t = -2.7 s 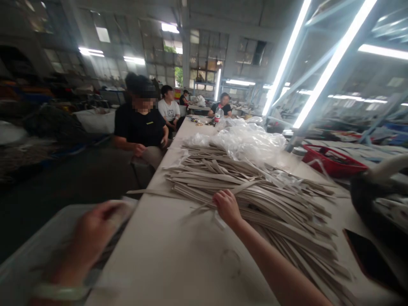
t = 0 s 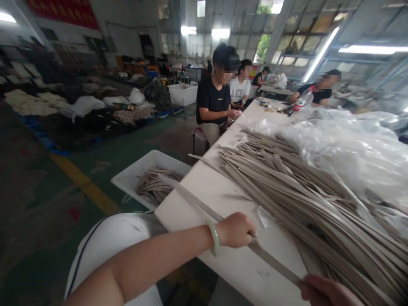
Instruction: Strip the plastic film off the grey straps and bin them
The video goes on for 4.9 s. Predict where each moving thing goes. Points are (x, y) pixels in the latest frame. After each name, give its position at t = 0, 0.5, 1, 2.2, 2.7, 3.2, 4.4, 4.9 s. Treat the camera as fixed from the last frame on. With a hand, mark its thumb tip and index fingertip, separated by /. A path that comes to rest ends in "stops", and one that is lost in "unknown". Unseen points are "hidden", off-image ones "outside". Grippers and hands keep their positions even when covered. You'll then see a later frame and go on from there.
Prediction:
grey strap: (260, 252) (231, 227) (254, 173) (199, 189) (159, 167) hidden hidden hidden
clear plastic film sleeve: (207, 209) (208, 214) (248, 172) (198, 179) (152, 161) hidden hidden hidden
clear plastic film sleeve: hidden hidden hidden hidden hidden hidden (252, 231) (213, 195)
left hand: (253, 240)/(255, 243) (284, 276)/(277, 256) (226, 189)/(224, 205) (210, 182)/(202, 186) (147, 160)/(145, 159) (156, 166)/(159, 162) (238, 248)/(228, 241) unknown

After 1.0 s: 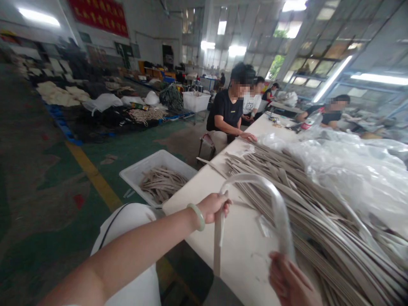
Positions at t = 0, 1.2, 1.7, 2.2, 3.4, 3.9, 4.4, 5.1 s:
grey strap: (260, 180) (207, 189) (173, 164) hidden hidden hidden hidden hidden
clear plastic film sleeve: (255, 178) (207, 180) (166, 159) hidden hidden hidden hidden hidden
clear plastic film sleeve: hidden hidden hidden hidden (255, 233) (222, 194) (195, 163) (215, 185)
left hand: (233, 192)/(229, 207) (218, 184)/(209, 186) (161, 157)/(160, 155) (166, 163)/(169, 160) (242, 245)/(231, 238) unknown

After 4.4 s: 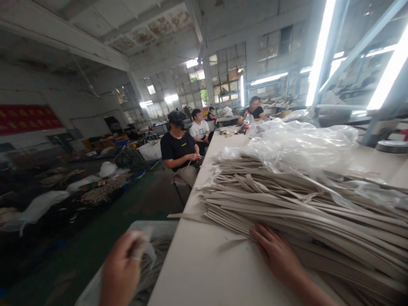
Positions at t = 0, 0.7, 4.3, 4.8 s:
clear plastic film sleeve: (144, 251) (186, 255) (141, 275) (184, 252)
left hand: (143, 244)/(145, 244) (193, 247)/(188, 259) (124, 220)/(160, 213) (190, 241)/(190, 254)
right hand: (261, 244)/(250, 230) (255, 232)/(254, 238) unknown

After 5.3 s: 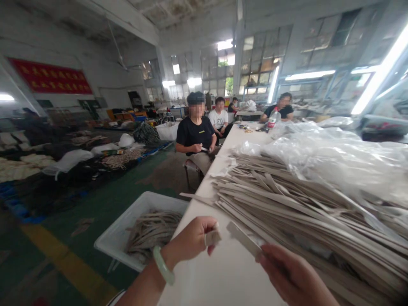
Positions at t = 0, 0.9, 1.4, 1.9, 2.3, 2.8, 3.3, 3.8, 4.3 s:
grey strap: (256, 251) (256, 275) (263, 294) outside outside (275, 303) outside outside (265, 246)
clear plastic film sleeve: (212, 239) (218, 251) (218, 265) (218, 279) (168, 248) (175, 248) (188, 247) (193, 254) (268, 245)
left hand: (224, 233)/(214, 245) (231, 248)/(217, 258) unknown
right hand: (256, 259)/(262, 272) (259, 278)/(269, 301) unknown

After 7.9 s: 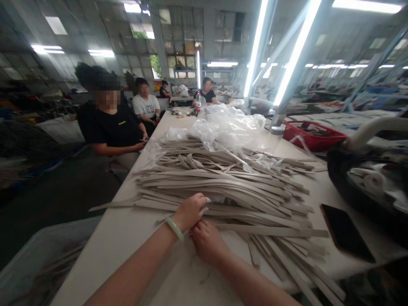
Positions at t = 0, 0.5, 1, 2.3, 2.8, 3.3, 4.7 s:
grey strap: (249, 229) (247, 226) (236, 228) (148, 286) (164, 285) (197, 254) hidden
clear plastic film sleeve: (215, 202) (222, 200) (167, 213) (102, 246) (93, 253) hidden (101, 238)
left hand: (205, 207)/(209, 207) (211, 197)/(215, 201) (145, 226)/(139, 229) (107, 222)/(102, 222) (73, 226)/(69, 221) unknown
right hand: (192, 238)/(190, 235) (190, 240)/(193, 236) (189, 245)/(194, 241) (120, 284)/(132, 271) (136, 283)/(146, 289) (177, 230)/(181, 236) unknown

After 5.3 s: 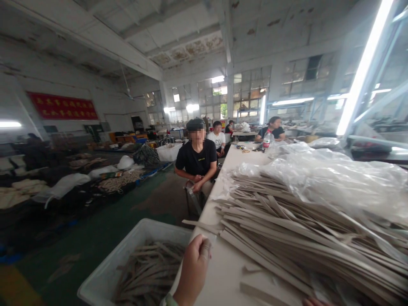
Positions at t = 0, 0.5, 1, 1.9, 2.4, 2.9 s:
clear plastic film sleeve: (207, 247) (200, 234) (222, 257) (246, 301) (191, 280) (174, 274)
left hand: (209, 238)/(208, 253) (206, 225)/(205, 230) (231, 255)/(227, 265) (254, 298)/(247, 303) outside outside

